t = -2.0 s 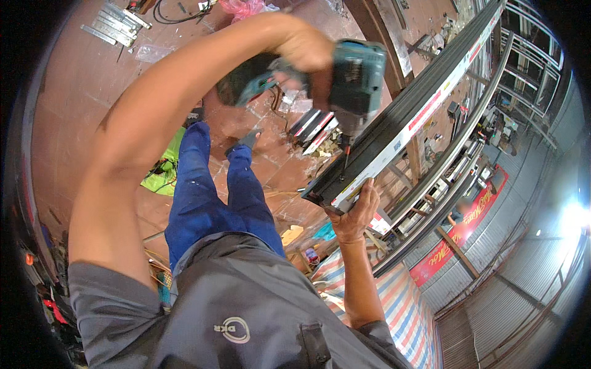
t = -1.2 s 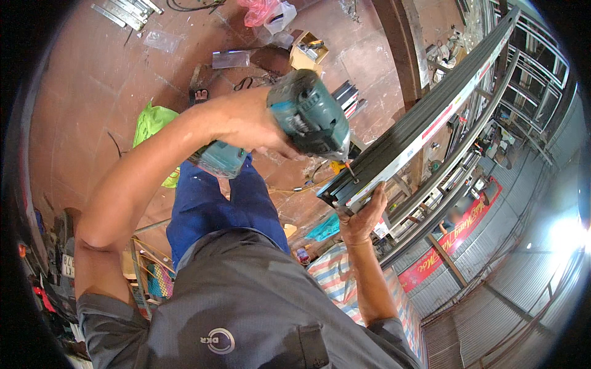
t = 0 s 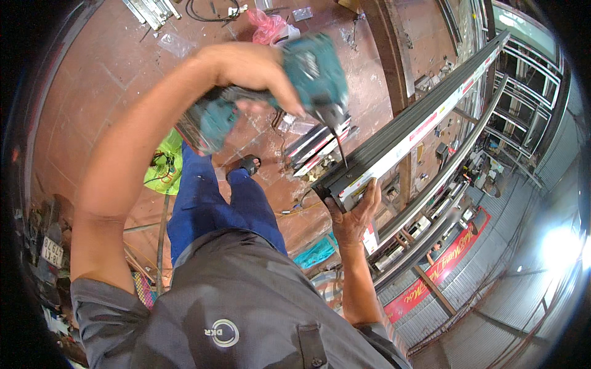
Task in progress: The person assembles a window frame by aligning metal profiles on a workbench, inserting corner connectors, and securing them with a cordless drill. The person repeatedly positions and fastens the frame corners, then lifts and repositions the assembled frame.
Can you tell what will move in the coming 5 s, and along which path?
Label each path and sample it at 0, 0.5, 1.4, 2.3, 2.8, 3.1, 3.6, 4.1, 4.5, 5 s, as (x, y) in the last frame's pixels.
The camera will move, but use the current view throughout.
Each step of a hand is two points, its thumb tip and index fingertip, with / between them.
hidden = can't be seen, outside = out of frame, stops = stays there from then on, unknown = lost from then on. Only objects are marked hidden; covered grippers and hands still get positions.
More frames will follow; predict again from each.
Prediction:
teal cordless drill: (294, 85) (226, 256) (296, 237) (278, 236) (287, 227) (296, 225) (206, 240) (198, 241) (173, 215) (238, 200)
long three-sided aluminium window frame: (420, 120) (424, 107) (447, 86) (445, 86) (449, 86) (450, 88) (441, 96) (439, 102) stops
left hand: (297, 117)/(277, 113) (231, 211)/(222, 203) (305, 221)/(295, 212) (285, 220)/(282, 208) (297, 222)/(293, 210) (303, 220)/(297, 205) (221, 213)/(209, 208) (209, 228)/(202, 229) (189, 204)/(181, 206) (219, 195)/(221, 174)
right hand: (322, 202)/(375, 181) (329, 177)/(342, 175) (356, 127)/(354, 116) (363, 128)/(358, 127) (364, 128)/(360, 126) (367, 127)/(364, 123) (343, 176)/(345, 165) (335, 173)/(338, 170) (318, 172)/(324, 168) (274, 216)/(280, 195)

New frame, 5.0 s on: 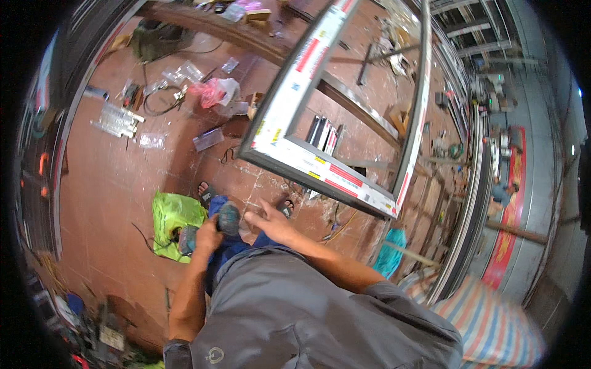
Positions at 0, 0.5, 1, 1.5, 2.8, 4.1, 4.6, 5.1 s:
teal cordless drill: (222, 222) (314, 229) (324, 243) (326, 232) (324, 231) (324, 231) hidden hidden
long three-sided aluminium window frame: (319, 42) (319, 42) (375, 27) (367, 18) (410, 30) (422, 18) (435, 7) outside
left hand: (222, 234)/(217, 215) (353, 240)/(367, 222) (357, 208)/(375, 199) (363, 206)/(373, 174) (378, 181)/(391, 157) (390, 156)/(371, 169) (427, 85)/(425, 80) (386, 11)/outside
right hand: (248, 219)/(252, 201) (306, 229)/(304, 230) (320, 246)/(321, 255) (320, 232)/(322, 243) (359, 280)/(354, 281) (433, 169)/(432, 169) (422, 81)/(419, 81) (416, 41)/(405, 46)

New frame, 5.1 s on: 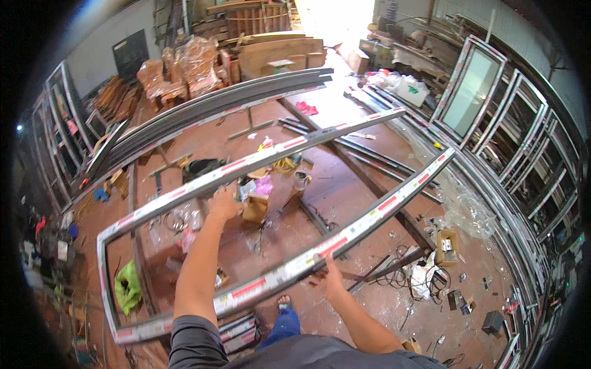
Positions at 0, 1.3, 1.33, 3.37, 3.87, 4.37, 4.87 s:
long three-sided aluminium window frame: (272, 154) (308, 88) (312, 84) (197, 126) (172, 238) (216, 271) (249, 283)
left hand: (246, 206)/(233, 184) (263, 121)/(251, 92) (269, 116)/(258, 83) (123, 207)/(117, 185) (220, 257)/(223, 243) (254, 259)/(258, 259) (273, 260)/(290, 258)
right hand: (331, 255)/(319, 263) (345, 248)/(326, 242) (347, 246)/(328, 239) unknown

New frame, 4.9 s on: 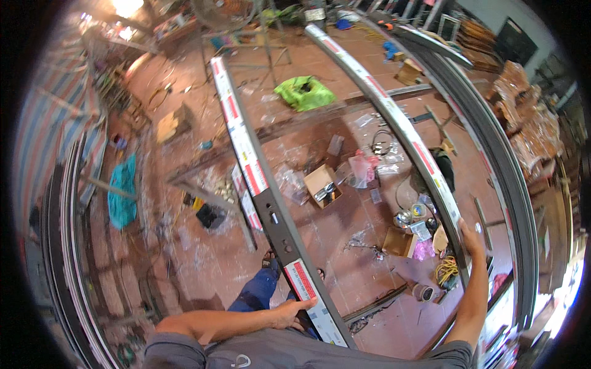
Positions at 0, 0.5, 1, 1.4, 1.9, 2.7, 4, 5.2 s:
long three-sided aluminium window frame: (294, 263) (319, 239) (256, 156) (256, 156) (256, 156) (256, 156) (246, 152) (251, 134)
left hand: (314, 299)/(318, 309) (265, 287)/(260, 280) (136, 260)/(142, 265) (148, 267)/(152, 273) (102, 164)/(106, 168) (157, 95)/(155, 98) (294, 41)/(300, 44) (319, 46)/(324, 47)
right hand: (462, 220)/(461, 228) (437, 201)/(453, 190) (200, 146)/(209, 133) (207, 152)/(215, 156) (216, 154)/(222, 157) (204, 89)/(204, 91) (215, 81)/(211, 86) (209, 78)/(208, 82)

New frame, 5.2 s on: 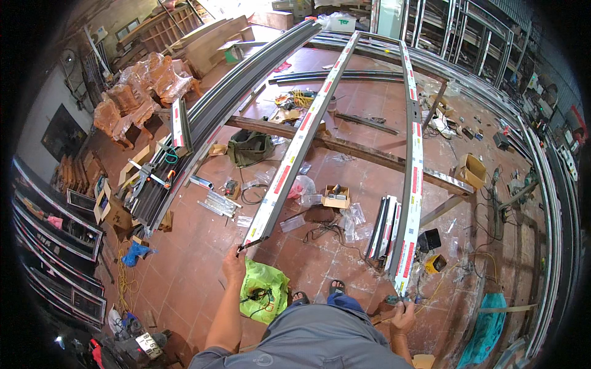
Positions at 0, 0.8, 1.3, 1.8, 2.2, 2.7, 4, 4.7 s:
long three-sided aluminium window frame: (415, 138) (414, 141) (412, 130) (413, 120) stops
short mitred aluminium profile: (180, 125) (180, 125) (180, 125) (180, 125) (180, 125) (180, 126) (329, 272) (346, 259)
left hand: (244, 252)/(240, 246) (243, 244)/(241, 245) (250, 219)/(250, 222) (247, 216)/(250, 221) (212, 150)/(204, 150) (189, 135)/(171, 135) (267, 269)/(283, 242) (283, 249)/(302, 227)
right hand: (402, 303)/(403, 303) (401, 296)/(402, 299) (405, 272)/(403, 273) (416, 242)/(409, 240) (427, 240)/(421, 242) (438, 307)/(438, 307) (410, 298)/(392, 284) (391, 278)/(393, 276)

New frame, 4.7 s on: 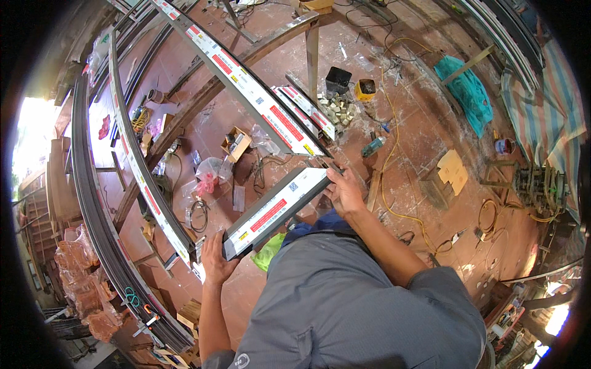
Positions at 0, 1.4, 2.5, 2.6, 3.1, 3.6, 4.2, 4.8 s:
long three-sided aluminium window frame: (199, 39) (199, 39) (199, 39) (199, 39) (199, 39) (199, 39) (199, 39) (169, 39)
short mitred aluminium profile: (275, 210) (273, 206) (273, 205) (273, 206) (273, 206) (261, 208) (262, 210) (246, 228)
left hand: (238, 257)/(222, 230) (234, 253)/(217, 226) (234, 254)/(216, 226) (235, 256)/(218, 227) (235, 253)/(221, 225) (246, 245)/(222, 216) (212, 258)/(214, 247) (214, 248)/(215, 247)
right hand: (330, 170)/(332, 162) (322, 167)/(325, 164) (323, 164)/(323, 162) (323, 164)/(324, 161) (325, 164)/(325, 162) (340, 140)/(327, 139) (341, 134)/(338, 122) (193, 246)/(185, 243)

